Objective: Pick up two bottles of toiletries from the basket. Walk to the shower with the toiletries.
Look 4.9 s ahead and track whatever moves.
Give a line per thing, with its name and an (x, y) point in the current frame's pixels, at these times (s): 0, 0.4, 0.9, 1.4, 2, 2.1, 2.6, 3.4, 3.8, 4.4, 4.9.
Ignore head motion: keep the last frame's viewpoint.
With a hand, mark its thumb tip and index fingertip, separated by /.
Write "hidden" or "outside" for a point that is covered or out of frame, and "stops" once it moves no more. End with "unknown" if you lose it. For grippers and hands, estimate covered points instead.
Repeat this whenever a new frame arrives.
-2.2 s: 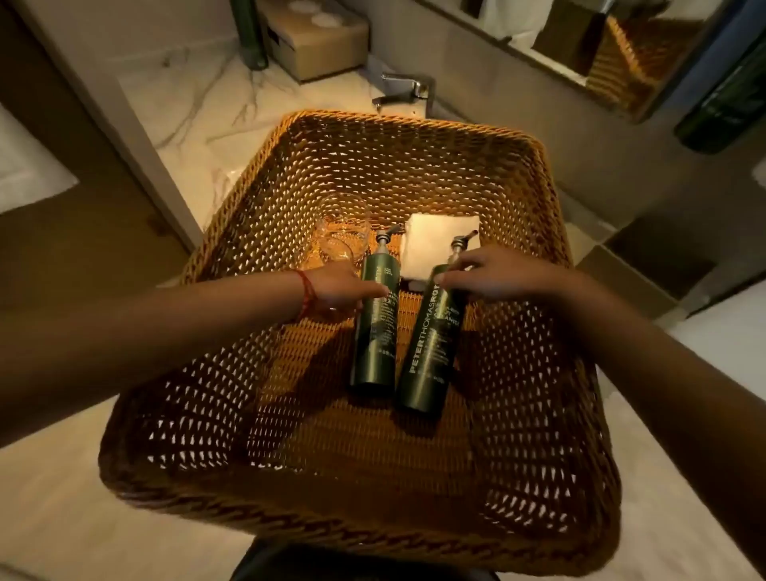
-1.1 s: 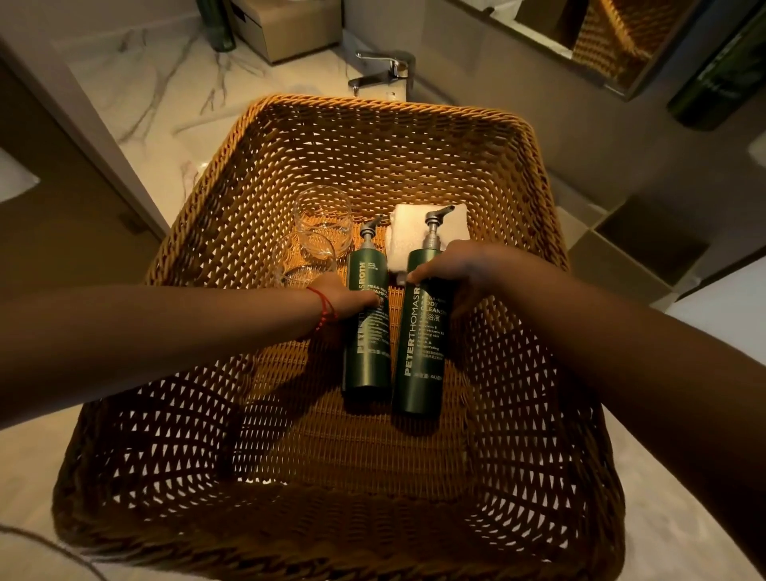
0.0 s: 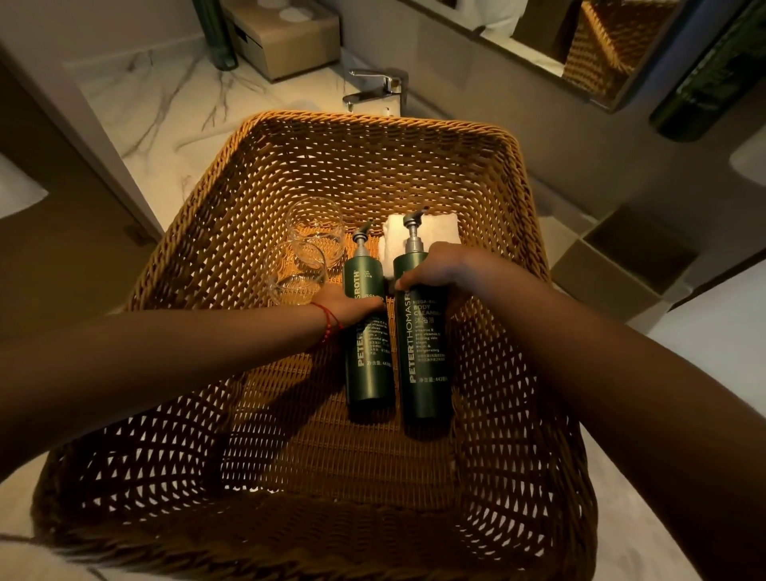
green shampoo pump bottle: (367, 326) (371, 284) (322, 254) (108, 277) outside hidden hidden outside outside outside outside
green body cleanser pump bottle: (421, 331) (444, 289) (429, 267) (316, 282) outside outside outside outside outside outside outside
left hand: (386, 301)/(362, 301) (387, 262)/(370, 269) (330, 229)/(323, 232) (48, 253)/(114, 237) unknown
right hand: (394, 287)/(413, 276) (420, 231)/(440, 218) (404, 191)/(407, 201) (250, 164)/(280, 184) unknown

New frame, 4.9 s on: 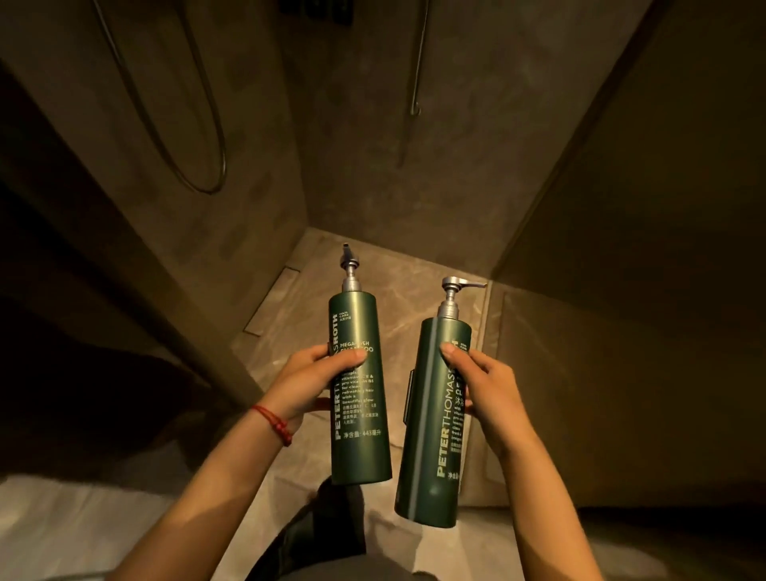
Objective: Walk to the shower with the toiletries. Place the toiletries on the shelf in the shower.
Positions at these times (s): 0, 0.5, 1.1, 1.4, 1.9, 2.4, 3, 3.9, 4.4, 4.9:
green shampoo pump bottle: (357, 379) (357, 191) (346, 128) (330, 134) (269, 143) (181, 49) outside outside outside outside
green body cleanser pump bottle: (436, 412) (422, 213) (394, 111) (363, 108) (296, 108) (219, 7) outside outside outside outside
left hand: (367, 357)/(363, 355) (364, 167)/(362, 188) (344, 111)/(341, 123) (323, 115)/(320, 130) (256, 120)/(249, 138) (172, 26)/(147, 19) outside outside outside outside
right hand: (440, 347)/(432, 350) (425, 168)/(421, 182) (374, 79)/(374, 93) (334, 81)/(335, 93) (256, 80)/(254, 88) outside outside outside outside outside

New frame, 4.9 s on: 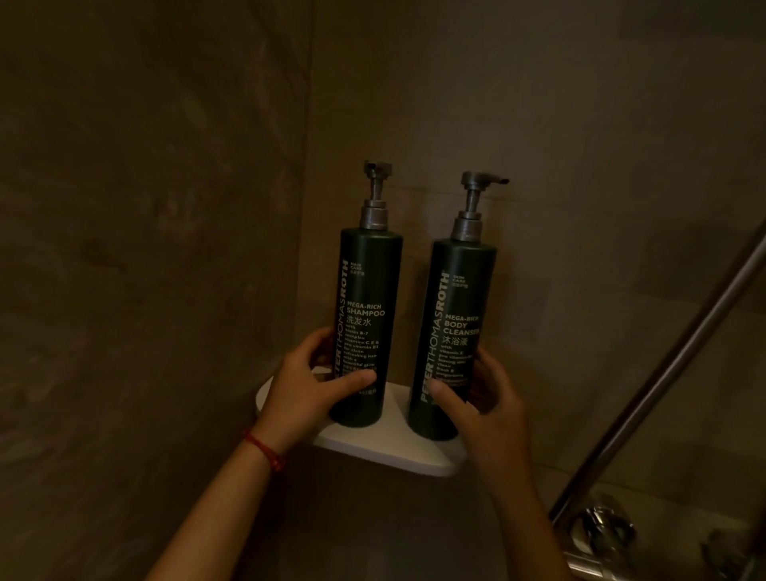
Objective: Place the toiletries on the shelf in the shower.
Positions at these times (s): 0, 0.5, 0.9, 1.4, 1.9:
green shampoo pump bottle: (364, 319) (346, 314) stops
green body cleanser pump bottle: (450, 331) (437, 332) stops
left hand: (369, 376)/(350, 322) (349, 367)/(332, 316) (345, 363)/(329, 315) (344, 363)/(333, 318) (332, 366)/(303, 324)
right hand: (427, 389)/(465, 344) (407, 390)/(456, 343) (403, 390)/(446, 345) (401, 386)/(444, 341) (418, 392)/(452, 350)

